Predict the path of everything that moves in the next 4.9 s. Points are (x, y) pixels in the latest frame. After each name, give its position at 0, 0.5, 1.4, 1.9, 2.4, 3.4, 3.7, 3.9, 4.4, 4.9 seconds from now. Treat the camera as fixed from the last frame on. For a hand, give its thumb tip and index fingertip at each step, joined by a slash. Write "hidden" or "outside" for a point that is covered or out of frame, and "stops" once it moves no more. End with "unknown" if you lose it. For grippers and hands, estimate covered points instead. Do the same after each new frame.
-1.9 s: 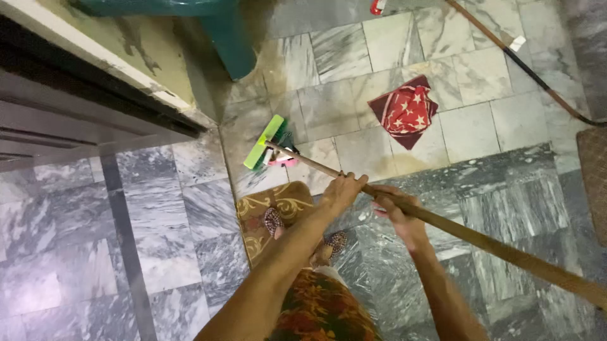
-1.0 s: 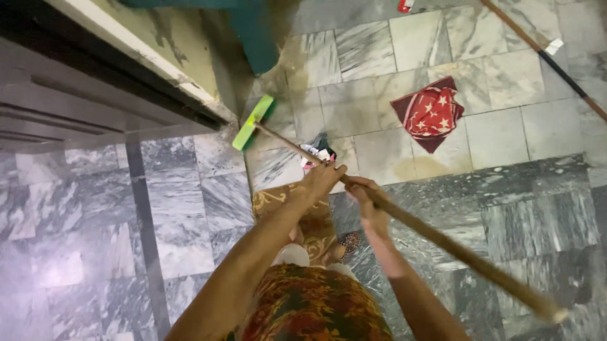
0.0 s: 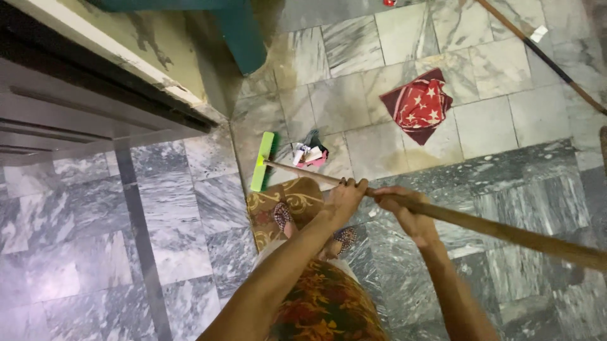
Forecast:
green broom with wooden handle: (370, 191) (439, 207) (360, 179) (423, 195) (465, 219) (357, 121) (338, 88) (337, 88) (370, 115) (428, 182)
small pile of paper scraps and wrappers: (309, 153) (345, 153) (368, 161) (368, 161) (393, 178) (377, 159) (373, 155) stops
left hand: (355, 195)/(360, 186) (419, 203)/(426, 200) (346, 175)/(353, 166) (400, 190)/(405, 182) (441, 213)/(446, 207) (344, 123)/(352, 116) (325, 94)/(335, 85) (326, 93)/(331, 89) (357, 119)/(362, 114) (406, 178)/(417, 174)
right hand: (381, 202)/(376, 194) (461, 218)/(454, 209) (373, 187)/(369, 180) (448, 205)/(442, 197) (497, 236)/(491, 225) (367, 119)/(363, 116) (347, 87)/(343, 86) (347, 86)/(344, 85) (382, 111)/(379, 107) (452, 186)/(448, 181)

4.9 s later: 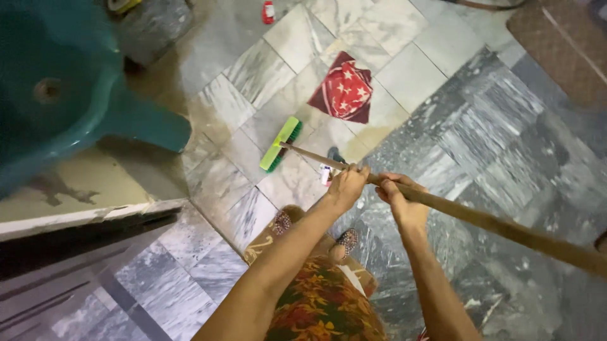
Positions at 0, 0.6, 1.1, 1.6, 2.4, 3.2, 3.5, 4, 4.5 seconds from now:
green broom with wooden handle: (372, 179) (427, 200) (354, 160) (298, 150) (289, 114) (200, 43) (201, 47) (252, 62) (317, 136)
left hand: (356, 180)/(363, 171) (409, 198)/(415, 193) (343, 162)/(347, 156) (289, 155)/(295, 150) (287, 124)/(288, 114) (202, 53)/(203, 45) (203, 59)/(204, 47) (251, 71)/(255, 67) (308, 136)/(317, 133)
right hand: (386, 180)/(382, 176) (450, 206)/(443, 199) (365, 162)/(361, 157) (300, 151)/(299, 148) (291, 108)/(285, 105) (192, 40)/(198, 38) (193, 42)/(199, 40) (249, 55)/(251, 51) (320, 139)/(323, 133)

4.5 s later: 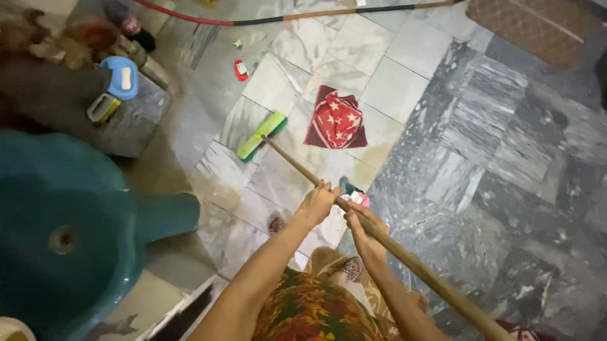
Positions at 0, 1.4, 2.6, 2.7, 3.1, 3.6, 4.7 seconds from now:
green broom with wooden handle: (340, 202) (352, 244) (562, 254) (580, 257) (557, 252) (437, 255) (511, 265)
small pile of paper scraps and wrappers: (353, 195) (353, 195) (396, 213) (406, 217) stops
left hand: (328, 199)/(336, 193) (342, 242)/(338, 236) (531, 249)/(526, 238) (544, 249)/(540, 241) (519, 244)/(518, 236) (410, 249)/(414, 241) (479, 257)/(474, 250)
right hand: (350, 213)/(349, 204) (367, 261)/(363, 249) outside/(606, 262) outside outside/(598, 262) (473, 268)/(466, 261) (560, 286)/(548, 275)

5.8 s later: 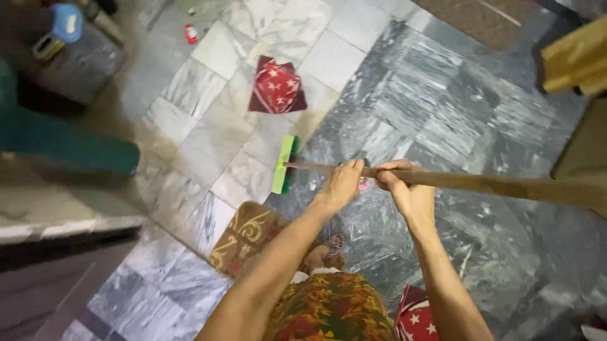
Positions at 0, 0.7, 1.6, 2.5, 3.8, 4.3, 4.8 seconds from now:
green broom with wooden handle: (369, 172) (314, 196) (263, 242) (278, 238) (286, 244) (267, 267) (269, 259)
brown doormat with gold swirls: (259, 246) (259, 246) (259, 246) (272, 258) (279, 254) (277, 248) (277, 248)
left hand: (363, 181)/(359, 169) (308, 200)/(313, 188) (269, 248)/(261, 238) (281, 243)/(271, 237) (288, 246)/(282, 238) (274, 271)/(262, 266) (272, 263)/(264, 259)
right hand: (383, 172)/(379, 168) (314, 202)/(313, 197) (262, 244)/(260, 240) (279, 240)/(273, 237) (286, 255)/(281, 249) (267, 268)/(263, 263) (269, 258)/(267, 253)

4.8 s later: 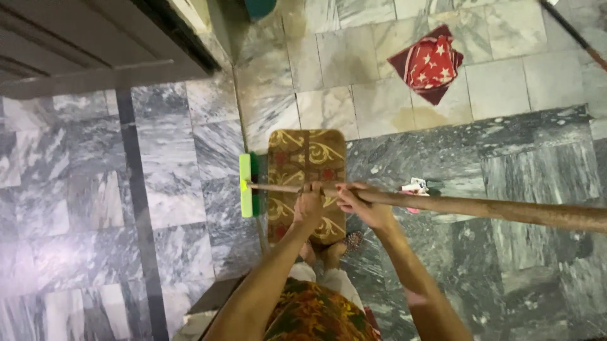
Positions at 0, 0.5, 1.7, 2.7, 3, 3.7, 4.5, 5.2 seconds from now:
green broom with wooden handle: (329, 191) (329, 193) (330, 189) (397, 177) (353, 169) (431, 179) (362, 181) (434, 197)
left hand: (320, 196)/(318, 187) (316, 198)/(319, 187) (321, 196)/(319, 184) (375, 182)/(382, 170) (336, 174)/(336, 163) (411, 181)/(413, 170) (343, 185)/(342, 179) (407, 197)/(413, 184)
right hand: (344, 192)/(339, 186) (342, 193)/(339, 186) (350, 187)/(343, 182) (427, 175)/(420, 171) (373, 170)/(367, 163) (460, 176)/(454, 170) (384, 178)/(378, 177) (465, 202)/(460, 195)

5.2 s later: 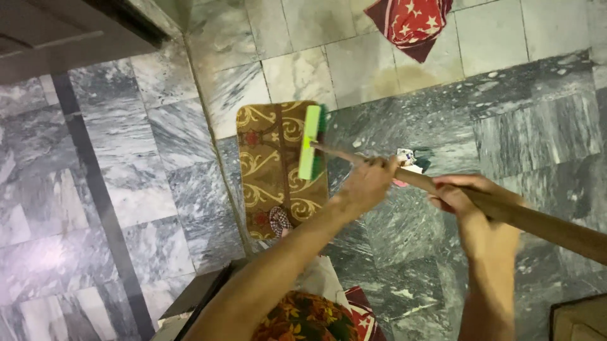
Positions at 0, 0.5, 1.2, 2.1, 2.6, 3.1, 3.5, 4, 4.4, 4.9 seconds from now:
green broom with wooden handle: (413, 178) (319, 185) (428, 203) (367, 186) (442, 184) (367, 159) (357, 149) (440, 156) (449, 162) (358, 165)
left hand: (384, 178)/(390, 162) (301, 189)/(301, 176) (401, 195)/(405, 188) (341, 190)/(346, 178) (419, 183)/(423, 174) (340, 162)/(344, 149) (330, 151)/(334, 142) (411, 166)/(416, 142) (413, 169)/(423, 148) (335, 167)/(337, 156)
right hand: (447, 187)/(442, 178) (336, 188)/(330, 182) (462, 212)/(456, 202) (392, 198)/(385, 194) (480, 190)/(474, 180) (401, 166)/(395, 158) (381, 148)/(377, 144) (484, 157)/(477, 152) (494, 158)/(489, 153) (386, 170)/(384, 163)

